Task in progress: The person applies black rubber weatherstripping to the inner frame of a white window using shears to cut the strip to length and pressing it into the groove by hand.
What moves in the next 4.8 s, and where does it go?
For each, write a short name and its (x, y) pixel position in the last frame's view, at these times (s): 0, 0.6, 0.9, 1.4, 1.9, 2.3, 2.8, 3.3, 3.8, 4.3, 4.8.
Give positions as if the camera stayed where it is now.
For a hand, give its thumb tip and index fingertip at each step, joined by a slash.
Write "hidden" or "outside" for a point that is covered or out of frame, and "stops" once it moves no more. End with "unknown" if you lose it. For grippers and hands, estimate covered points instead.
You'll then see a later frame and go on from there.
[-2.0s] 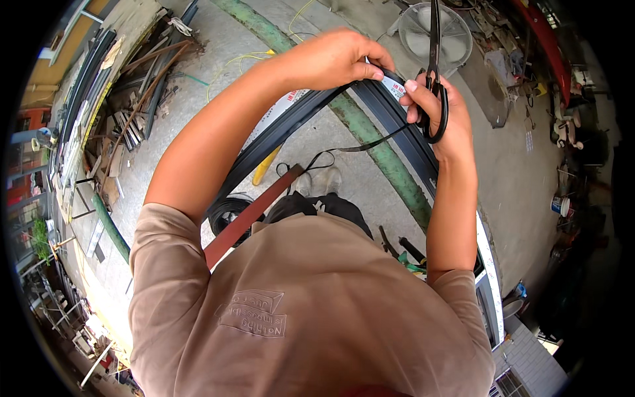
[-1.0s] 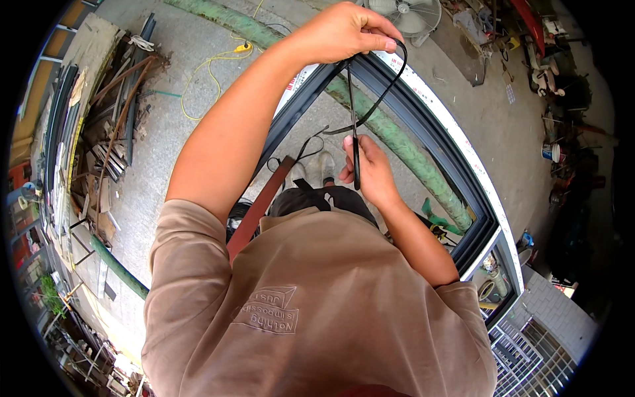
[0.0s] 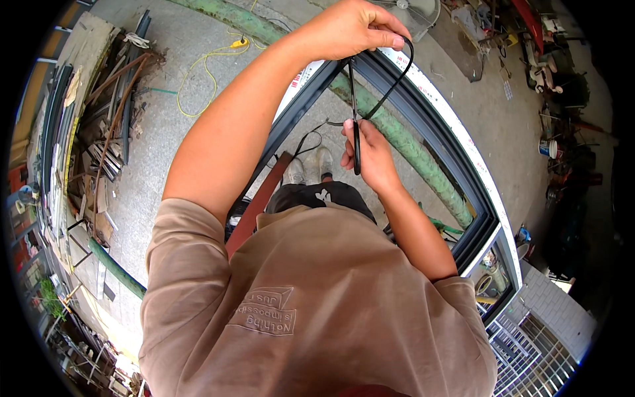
black metal shears: (355, 121) (354, 120) (354, 130) (351, 126) (352, 124) (343, 125) (414, 153) (321, 147) (301, 158) (316, 161) (317, 163)
black rubber weatherstrip: (408, 67) (407, 68) (395, 69) (389, 72) (388, 75) (386, 76) (388, 82) (341, 160) (325, 155) (313, 134) (322, 133)
left hand: (402, 46)/(403, 40) (399, 43)/(404, 42) (401, 41)/(405, 37) (391, 47)/(395, 41) (390, 44)/(395, 41) (390, 44)/(395, 42) (393, 53)/(397, 58) (341, 141)/(332, 156) (317, 167)/(312, 182) (325, 174)/(316, 186) (325, 176)/(314, 189)
right hand: (346, 121)/(346, 139) (345, 124)/(344, 137) (345, 142)/(345, 151) (342, 138)/(343, 149) (341, 133)/(344, 143) (332, 137)/(340, 145) (389, 156)/(398, 148) (348, 168)/(352, 165) (337, 72)/(342, 79) stops

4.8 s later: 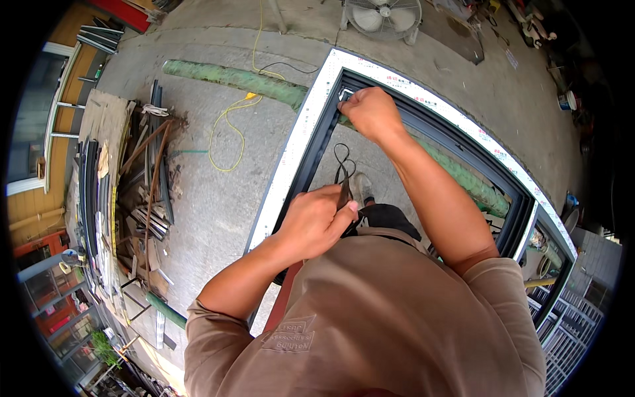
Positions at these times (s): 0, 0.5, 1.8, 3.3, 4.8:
black metal shears: (344, 195) (339, 195) (359, 187) (356, 188) (360, 193)
black rubber weatherstrip: (342, 167) (355, 167) (350, 170) (328, 166) (332, 164)
left hand: (353, 204)/(348, 218) (349, 204)/(345, 217) (371, 198)/(351, 209) (358, 192)/(345, 200) (364, 193)/(351, 204)
right hand: (340, 106)/(349, 109) (337, 109)/(345, 113) (346, 135)/(340, 104) (351, 138)/(346, 102) (345, 142)/(334, 128)

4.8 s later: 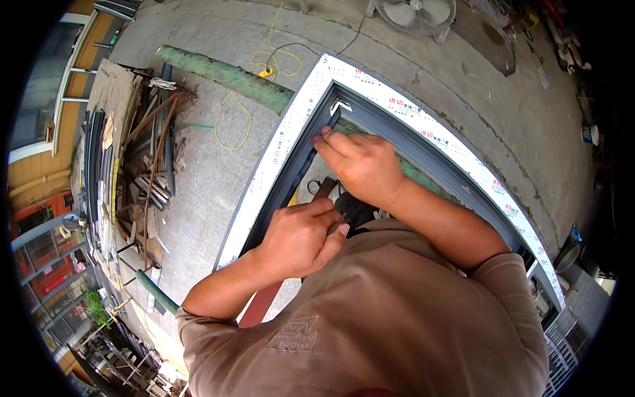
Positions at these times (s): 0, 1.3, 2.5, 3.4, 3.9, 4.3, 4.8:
black metal shears: (339, 224) (357, 246) (383, 247) (391, 261) (398, 267) (357, 263) (308, 268)
black rubber weatherstrip: (314, 187) (320, 185) hidden hidden hidden (298, 234) (292, 240)
left hand: (342, 226)/(327, 233) (353, 255)/(342, 247) (361, 257)/(350, 252) (365, 271)/(355, 261) (371, 278)/(359, 269) (351, 279)/(342, 271) (310, 276)/(308, 277)
right hand: (334, 161)/(324, 143) (336, 157)/(322, 149) (331, 178)/(305, 175) (321, 212)/(286, 211) (316, 220)/(280, 214) (325, 199)/(288, 188) (331, 190)/(301, 171)

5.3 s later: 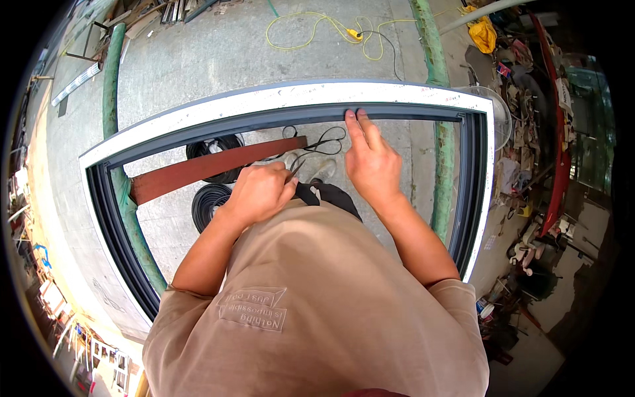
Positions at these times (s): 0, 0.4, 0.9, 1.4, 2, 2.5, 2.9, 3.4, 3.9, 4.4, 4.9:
black metal shears: (293, 174) (292, 175) (290, 174) (280, 170) (272, 170) (263, 171) (265, 176) (271, 177) (272, 167) (284, 163) (302, 164)
black rubber weatherstrip: (319, 147) (312, 146) (307, 148) (300, 147) (289, 148) (272, 144) (307, 137) (319, 136) (304, 143) (320, 139) (311, 142)
left hand: (294, 182)/(281, 186) (294, 184)/(281, 188) (292, 182)/(282, 185) (281, 182)/(269, 187) (274, 181)/(263, 188) (266, 182)/(257, 189) (269, 183)/(263, 188) (273, 182)/(267, 188) (273, 180)/(264, 187) (283, 176)/(272, 181) (300, 172)/(289, 176)
right hand: (356, 148)/(351, 115) (344, 152)/(344, 119) (332, 150)/(328, 119) (323, 151)/(315, 121) (302, 148)/(291, 121) (284, 150)/(269, 125) (272, 159)/(257, 129) (280, 158)/(268, 129) (343, 143)/(352, 116) (371, 146)/(379, 115) (388, 147)/(397, 123)

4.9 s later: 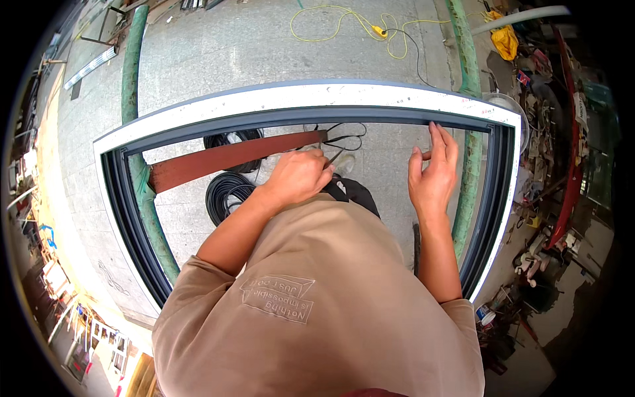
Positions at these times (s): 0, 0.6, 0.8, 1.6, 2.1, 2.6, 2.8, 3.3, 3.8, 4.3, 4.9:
black metal shears: (332, 160) (380, 151) (389, 145) (452, 184) (479, 186) (476, 187) (467, 186) (468, 187) (473, 202) (466, 219) (471, 219)
black rubber weatherstrip: (342, 139) (367, 197) (371, 197) (424, 165) (468, 165) (475, 154) (468, 158) (471, 154) (463, 160) (468, 162) (480, 164)
left hand: (330, 169)/(318, 172) (385, 163)/(377, 165) (394, 158)/(383, 163) (425, 174)/(434, 170) (464, 170)/(483, 166) (483, 155)/(480, 157) (480, 157)/(474, 161) (475, 157)/(471, 163) (472, 144)/(467, 150) (477, 141)/(470, 147) (488, 157)/(481, 163)
right hand: (420, 150)/(430, 127) (383, 171)/(388, 153) (393, 163)/(402, 148) (429, 180)/(439, 177) (462, 181)/(457, 182) (463, 177)/(457, 176) (454, 177)/(447, 177) (459, 174)/(453, 176) (463, 191)/(464, 191) (462, 204)/(465, 204) (464, 206)/(466, 206)

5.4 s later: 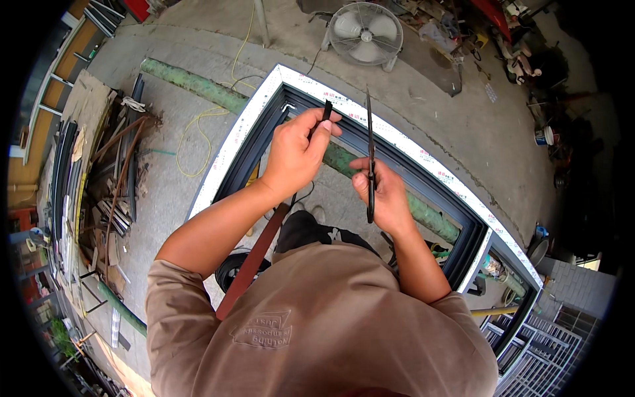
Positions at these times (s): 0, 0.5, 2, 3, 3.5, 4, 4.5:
black metal shears: (371, 164) (365, 165) (355, 157) (356, 158) (355, 157) (361, 153) (373, 151)
black rubber weatherstrip: (326, 113) (340, 112) (346, 109) (345, 108) (343, 108) (343, 108) (341, 120)
left hand: (326, 123)/(335, 110) (338, 124)/(339, 110) (341, 119)/(341, 120) (340, 118)/(341, 119) (340, 118)/(341, 119) (340, 117)/(340, 117) (334, 112)/(352, 120)
right hand: (348, 177)/(356, 168) (348, 176)/(352, 180) (340, 164)/(346, 179) (339, 165)/(346, 178) (339, 164)/(348, 182) (344, 157)/(345, 177) (341, 160)/(349, 167)

